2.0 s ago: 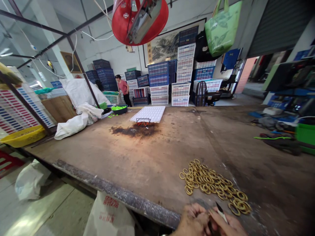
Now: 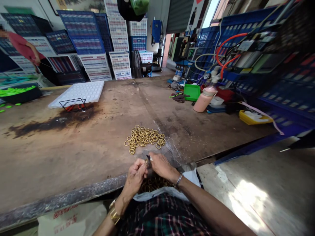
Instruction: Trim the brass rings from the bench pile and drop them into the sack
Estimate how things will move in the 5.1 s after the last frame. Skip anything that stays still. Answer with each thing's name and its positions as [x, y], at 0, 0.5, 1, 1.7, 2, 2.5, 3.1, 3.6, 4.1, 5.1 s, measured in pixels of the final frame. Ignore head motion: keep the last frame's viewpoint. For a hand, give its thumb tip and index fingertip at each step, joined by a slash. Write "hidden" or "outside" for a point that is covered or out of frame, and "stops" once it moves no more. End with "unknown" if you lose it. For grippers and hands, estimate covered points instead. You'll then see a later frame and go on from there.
small trimming knife: [149, 158] [161, 149] [159, 153] [155, 156] [153, 158] [150, 156] [151, 155] [147, 161] [147, 161] [152, 148]
handful of brass rings: [146, 163] [142, 173] [139, 171] [138, 165] [137, 167] [136, 166] [140, 174] [140, 172] [138, 171] [135, 170]
brass ring: hidden hidden [155, 154] [146, 158] [145, 160] [143, 159] [144, 161] [143, 160] [144, 160] hidden
left hand: [148, 163]/[147, 169] [145, 162]/[144, 162] [140, 160]/[140, 164] [144, 156]/[144, 160] [144, 159]/[143, 165] [145, 160]/[146, 165] [143, 161]/[144, 166] [141, 159]/[141, 166] [143, 162]/[143, 169] [138, 161]/[136, 161]
right hand: [154, 158]/[151, 158] [160, 149]/[161, 147] [157, 153]/[157, 152] unknown

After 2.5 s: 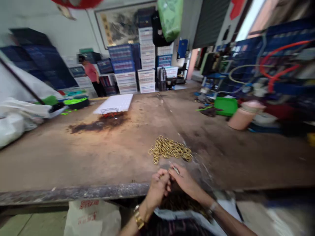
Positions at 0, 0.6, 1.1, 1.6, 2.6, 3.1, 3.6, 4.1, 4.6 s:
small trimming knife: [176, 170] [177, 169] [172, 175] [171, 175] [178, 162] [179, 164] [175, 168] [177, 168] [170, 176]
handful of brass rings: [161, 177] [165, 186] [165, 184] [163, 183] [160, 181] [160, 175] [160, 176] [164, 184] [165, 184]
brass ring: hidden hidden hidden hidden [174, 159] [170, 171] [168, 172] [168, 172] [168, 175]
left hand: [171, 173]/[172, 179] [169, 173]/[169, 179] [167, 171]/[166, 179] [169, 175]/[168, 182] [164, 172]/[161, 172] [169, 173]/[169, 167] [168, 173]/[170, 176] [167, 172]/[167, 177] [168, 174]/[167, 179]
right hand: [171, 170]/[173, 176] [171, 169]/[171, 175] [174, 178]/[171, 178] [175, 178]/[172, 177] [177, 162]/[173, 161] [173, 169]/[172, 168] [169, 168]/[171, 175] [172, 168]/[171, 174] [172, 178]/[169, 176]

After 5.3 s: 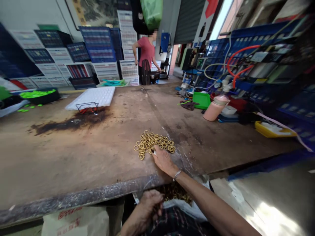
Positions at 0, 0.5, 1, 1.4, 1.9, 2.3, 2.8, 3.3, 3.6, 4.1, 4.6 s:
small trimming knife: [154, 152] [156, 157] [172, 152] [174, 156] [173, 161] [169, 159] [174, 157] [168, 161] stops
small bunch of brass rings: hidden hidden [168, 149] [169, 153] [167, 161] [165, 166] [159, 161] [162, 166] [161, 165] stops
left hand: [164, 193]/[163, 200] [164, 190]/[165, 189] [165, 195]/[165, 191] [168, 197]/[172, 196] [158, 169]/[159, 165] [162, 165]/[167, 161] [159, 163]/[161, 165] [163, 166]/[164, 169] stops
right hand: [154, 154]/[154, 150] [157, 158]/[153, 153] [174, 153]/[173, 150] [175, 157]/[173, 155] [169, 163]/[171, 166] [168, 168]/[168, 168] [169, 156]/[167, 157] [163, 161]/[162, 165] [163, 161]/[164, 167] [163, 161]/[161, 166] [162, 162]/[159, 164]

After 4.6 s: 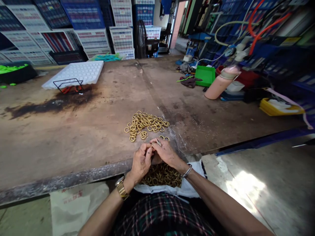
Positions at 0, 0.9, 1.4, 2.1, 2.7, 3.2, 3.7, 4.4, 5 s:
small trimming knife: [158, 143] [160, 142] [152, 148] [151, 149] [149, 148] [152, 143] [153, 145] [152, 136] [152, 139]
small bunch of brass rings: [151, 146] [150, 146] [148, 146] [148, 146] [147, 147] [143, 148] [143, 149] [143, 144] [145, 148]
left hand: [151, 148]/[153, 150] [149, 145]/[150, 150] [147, 144]/[148, 150] [148, 145]/[148, 151] [147, 147]/[147, 153] [143, 149]/[146, 154] [141, 147]/[141, 150] [142, 143]/[144, 147] [144, 146]/[145, 150]
right hand: [153, 143]/[149, 146] [154, 142]/[151, 145] [154, 150]/[150, 149] [153, 149]/[150, 149] [151, 147]/[150, 147] [145, 145]/[147, 155] [147, 145]/[146, 147] [145, 138]/[148, 145] [145, 141]/[146, 146]

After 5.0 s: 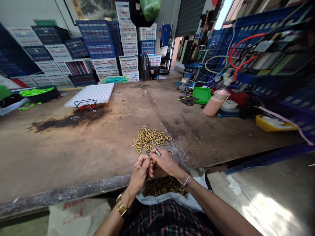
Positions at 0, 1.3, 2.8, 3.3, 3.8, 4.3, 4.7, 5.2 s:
small trimming knife: [157, 152] [156, 155] [159, 154] [160, 153] [158, 155] [158, 155] [157, 159] [155, 162]
small bunch of brass rings: [151, 160] [154, 168] hidden hidden hidden hidden hidden hidden
left hand: [150, 158]/[151, 162] [155, 165]/[153, 171] [152, 158]/[152, 163] [155, 160]/[154, 164] [153, 160]/[152, 164] stops
right hand: [151, 154]/[152, 158] [162, 158]/[158, 155] [155, 154]/[155, 159] [154, 156]/[157, 162] [153, 155]/[155, 161] [152, 154]/[154, 161] [156, 160]/[153, 162] [157, 164]/[154, 164]

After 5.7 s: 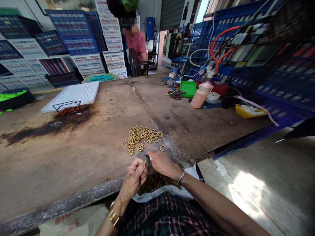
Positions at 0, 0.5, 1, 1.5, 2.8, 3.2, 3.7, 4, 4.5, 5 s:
small trimming knife: [149, 157] [163, 148] [154, 156] [150, 156] [143, 147] [148, 146] [156, 149] [154, 150] [152, 153] [153, 153]
small bunch of brass rings: hidden [139, 172] [139, 172] hidden [136, 178] [136, 175] [139, 170] hidden hidden hidden
brass ring: [162, 148] [161, 149] [147, 158] [144, 160] hidden hidden hidden hidden hidden hidden
cluster of brass rings: [141, 147] [141, 147] [141, 147] [141, 147] [140, 147] [145, 149] [149, 154] [145, 155] [145, 158] [145, 158]
left hand: [145, 164]/[144, 168] [142, 160]/[141, 159] [142, 159]/[142, 161] [145, 161]/[145, 165] [139, 161]/[139, 169] [139, 163]/[139, 162] [143, 156]/[142, 157] [144, 155]/[144, 158] [145, 156]/[146, 161] [144, 157]/[144, 161]
right hand: [153, 158]/[149, 158] [163, 150]/[163, 146] [150, 156]/[149, 157] [145, 157]/[146, 160] [142, 149]/[143, 144] [149, 148]/[148, 146] [151, 151]/[152, 152] [147, 153]/[149, 153] [146, 153]/[147, 158] [148, 153]/[147, 158]

